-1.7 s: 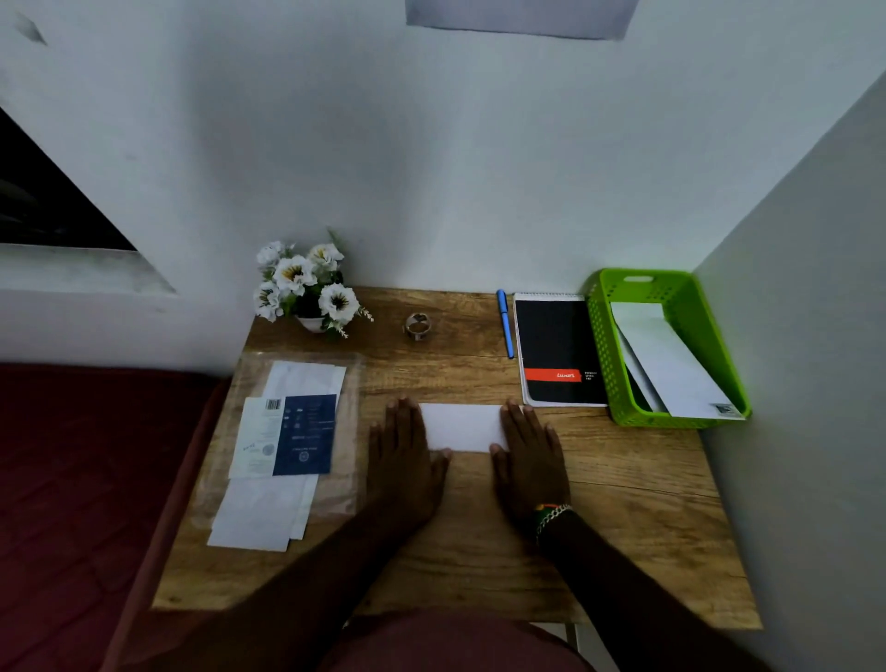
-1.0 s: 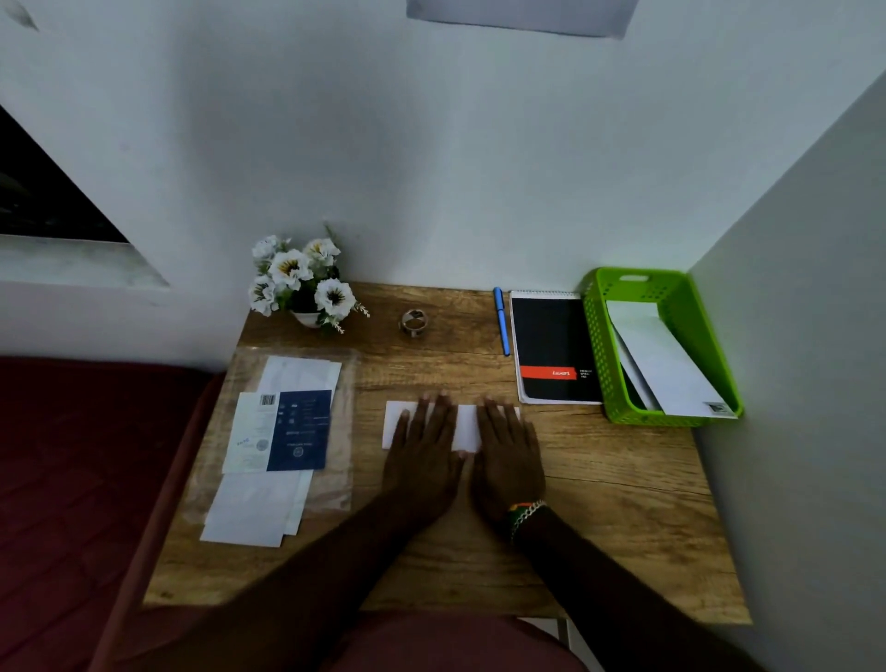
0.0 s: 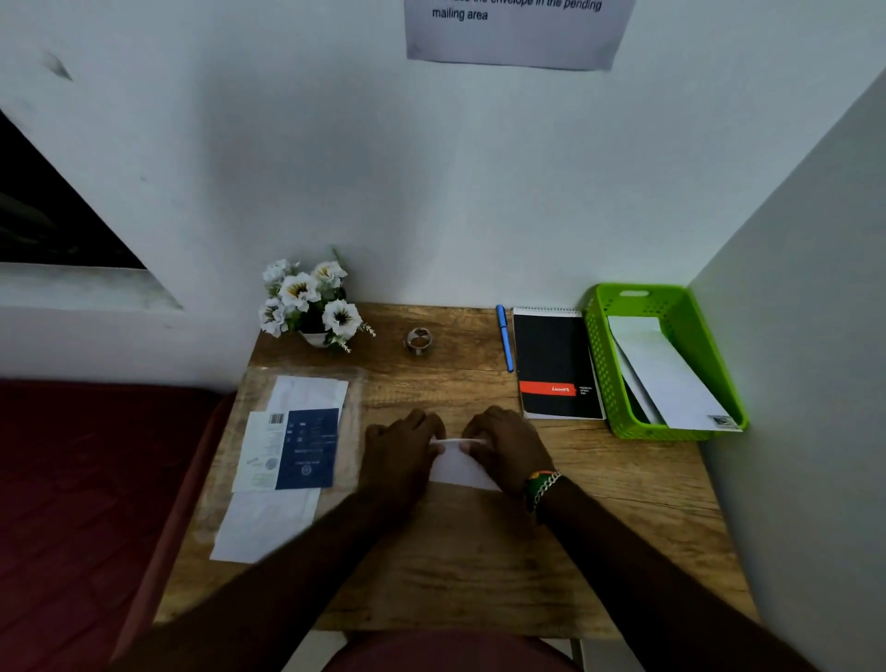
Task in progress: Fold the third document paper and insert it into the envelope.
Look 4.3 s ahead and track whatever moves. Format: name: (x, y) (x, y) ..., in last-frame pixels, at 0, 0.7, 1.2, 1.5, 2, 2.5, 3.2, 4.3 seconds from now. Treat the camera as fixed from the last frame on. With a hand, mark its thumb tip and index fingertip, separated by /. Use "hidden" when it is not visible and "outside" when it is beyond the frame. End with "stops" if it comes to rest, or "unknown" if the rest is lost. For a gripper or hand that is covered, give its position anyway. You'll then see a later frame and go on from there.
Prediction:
folded white paper: (457, 464) (454, 442) (458, 447) (451, 449) (447, 463) stops
white envelope: (266, 510) (266, 510) (266, 510) (266, 510) (266, 510) (232, 530) (220, 494) (343, 431)
left hand: (447, 453)/(444, 435) (424, 415)/(424, 418) (417, 419)/(414, 420) (412, 464)/(412, 431) (261, 558)/(243, 512) (216, 549)/(219, 538) (198, 545)/(195, 539) (388, 460)/(398, 362)
right hand: (465, 442)/(466, 439) (471, 421)/(473, 420) (515, 423)/(516, 421) (492, 459)/(491, 435) (353, 519)/(341, 502) (270, 569)/(264, 536) (248, 569)/(255, 546) (434, 406)/(435, 393)

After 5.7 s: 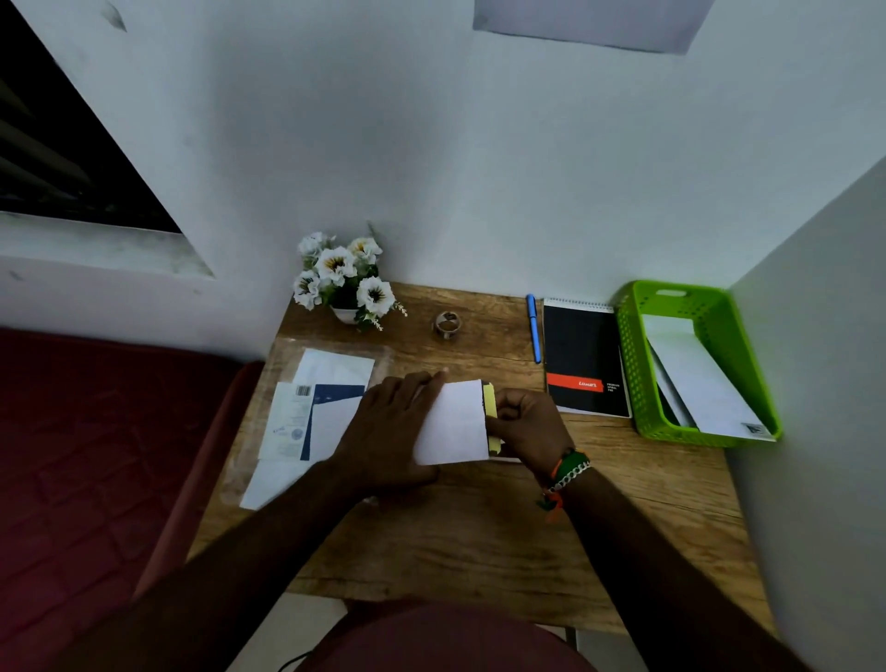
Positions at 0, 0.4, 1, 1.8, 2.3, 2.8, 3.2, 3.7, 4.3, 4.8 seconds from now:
folded white paper: (501, 459) (496, 451) (491, 441) (531, 417) (514, 434) (502, 425) hidden hidden hidden hidden
white envelope: (415, 425) (417, 432) (407, 413) (399, 410) (413, 442) (418, 446) (420, 451) (433, 445) (452, 419) (508, 334)
left hand: (447, 473)/(440, 368) (436, 470)/(435, 387) (420, 451)/(408, 371) (409, 452)/(394, 370) (435, 475)/(424, 393) (439, 477)/(424, 393) (448, 479)/(433, 393) (469, 481)/(453, 382) (497, 463)/(487, 370) (480, 338)/(468, 319)
right hand: (477, 421)/(475, 414) (488, 427)/(487, 421) (519, 457)/(531, 423) (579, 418)/(576, 415) (524, 420)/(531, 388) (511, 440)/(516, 414) (501, 439)/(496, 425) (506, 424)/(537, 404) (514, 405)/(523, 387) (463, 393)/(478, 356)

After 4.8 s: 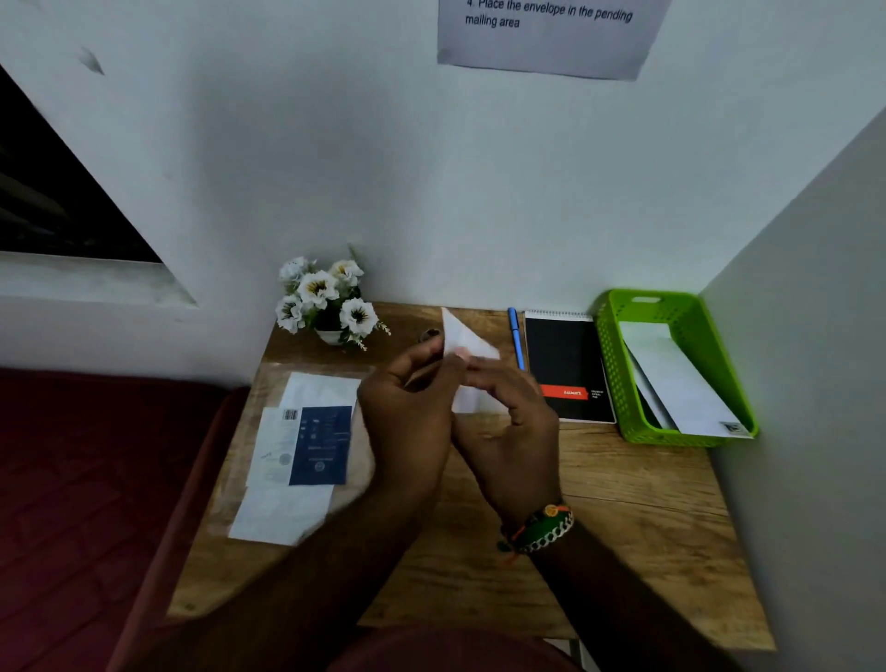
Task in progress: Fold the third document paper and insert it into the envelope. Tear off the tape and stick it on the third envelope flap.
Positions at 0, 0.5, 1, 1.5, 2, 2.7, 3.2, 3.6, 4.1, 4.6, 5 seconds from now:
white envelope: (465, 355) (434, 407) (432, 425) (437, 416) (442, 405) (442, 405) (442, 405) (442, 405) (442, 405) (442, 405) (445, 419)
small clear tape roll: (431, 337) (431, 337) (431, 337) (431, 337) (431, 337) (450, 400) (458, 423) (436, 372) (434, 355) (432, 340) (432, 340)
stamp with clear tape: hidden hidden hidden hidden hidden (453, 401) (466, 420) (481, 437) (506, 421) (500, 417) (512, 439)
left hand: (459, 354)/(446, 337) (362, 387)/(366, 383) (361, 416)/(353, 412) (393, 443)/(395, 412) (407, 381)/(431, 345) (446, 390)/(448, 394) (461, 404)/(468, 415) (447, 372)/(438, 363) (457, 355)/(446, 331) (490, 427)/(492, 425) (495, 446)/(473, 398)
right hand: (445, 409)/(458, 372) (518, 436)/(519, 428) (513, 436)/(521, 431) (509, 446)/(506, 425) (507, 448)/(504, 426) (480, 433)/(482, 406) (468, 425)/(471, 419) (485, 430)/(487, 429) (510, 428)/(512, 415) (511, 423)/(510, 412) (513, 443)/(511, 446)

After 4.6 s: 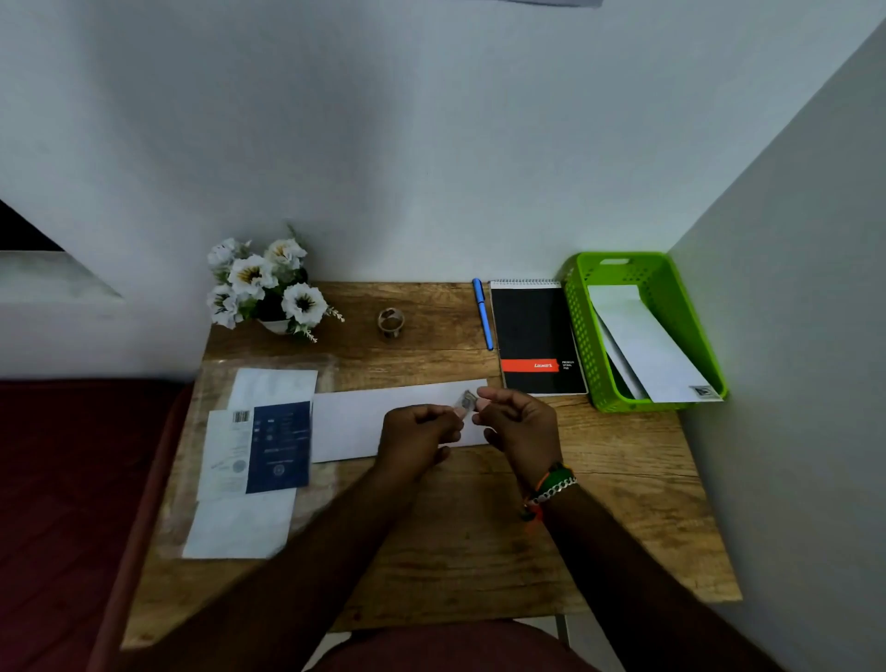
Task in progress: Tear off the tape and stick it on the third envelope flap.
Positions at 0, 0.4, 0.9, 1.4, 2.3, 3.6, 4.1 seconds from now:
white envelope: (388, 417) (403, 423) (408, 487) stops
stamp with clear tape: (468, 402) (483, 422) (495, 454) (483, 450) stops
left hand: (458, 414)/(460, 412) (465, 430)/(439, 381) (463, 504)/(449, 460) (477, 481)/(468, 445) (479, 480)/(476, 441) (482, 476)/(472, 432) (482, 475)/(469, 429)
right hand: (480, 407)/(479, 396) (484, 426)/(482, 430) (497, 454)/(501, 458) (487, 449)/(488, 449) (483, 443)/(486, 447) (483, 480)/(484, 449) (474, 480)/(488, 441)

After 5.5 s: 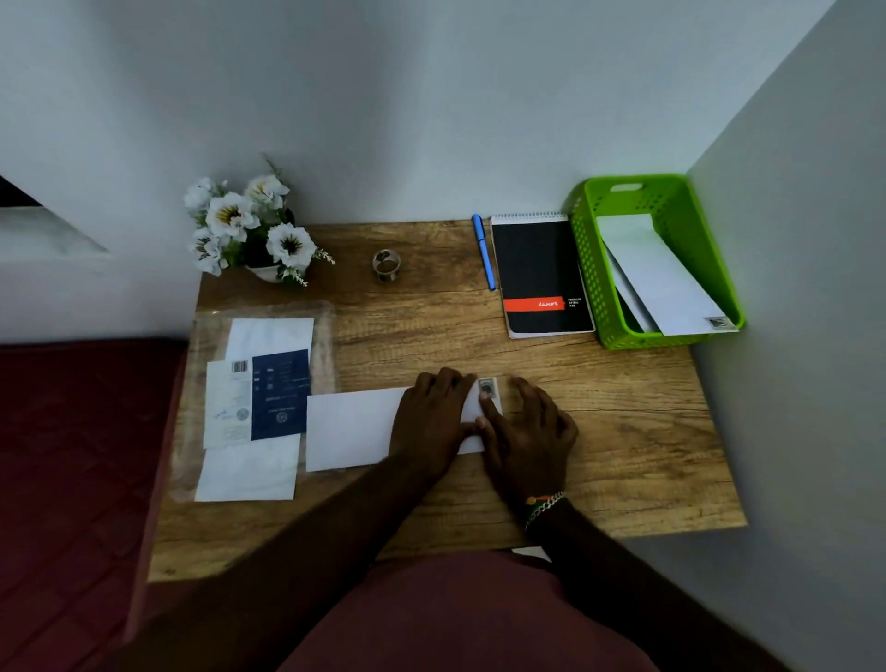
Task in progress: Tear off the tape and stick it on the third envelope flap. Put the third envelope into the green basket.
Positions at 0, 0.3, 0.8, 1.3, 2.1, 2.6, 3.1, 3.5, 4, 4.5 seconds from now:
white envelope: (397, 424) (398, 424) (398, 424) (397, 425) (398, 425) (409, 424) (405, 416) (455, 362) (597, 321) (718, 328)
stamp with clear tape: (486, 388) (487, 387) (487, 388) (487, 388) (488, 387) (485, 387) (491, 386) (526, 386) (679, 389) (780, 415)
left hand: (481, 413)/(471, 366) (482, 417)/(470, 368) (483, 415)/(475, 369) (484, 415)/(475, 371) (483, 415)/(471, 369) (408, 402)/(372, 360) (320, 407)/(302, 387) (416, 314)/(421, 292) (544, 224)/(550, 209) (615, 242)/(606, 241)
right hand: (487, 418)/(492, 394) (494, 418)/(496, 391) (487, 421)/(491, 392) (486, 419)/(496, 393) (483, 418)/(495, 387) (515, 413)/(518, 398) (490, 409)/(499, 399) (511, 390)/(518, 389) (656, 395)/(651, 398) (754, 414)/(752, 419)

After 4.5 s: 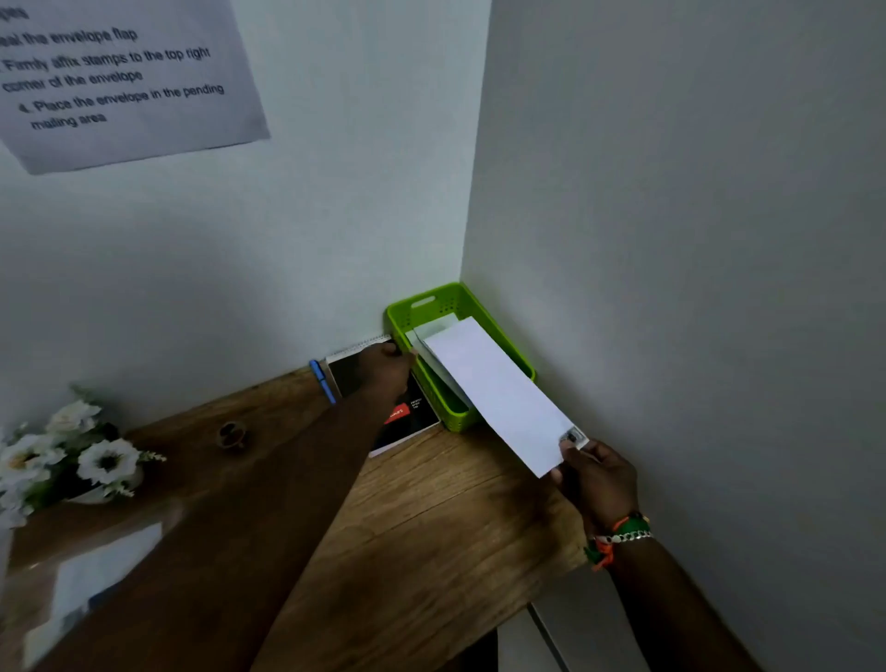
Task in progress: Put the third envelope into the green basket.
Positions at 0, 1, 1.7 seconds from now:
white envelope: (501, 391) (467, 360) (465, 359)
stamp with clear tape: (574, 438) (525, 382) (517, 378)
left hand: (415, 350)/(406, 352) (441, 385)/(423, 375) (423, 399)/(406, 392)
right hand: (558, 445)/(558, 449) (511, 384)/(516, 400) (516, 386)/(516, 413)

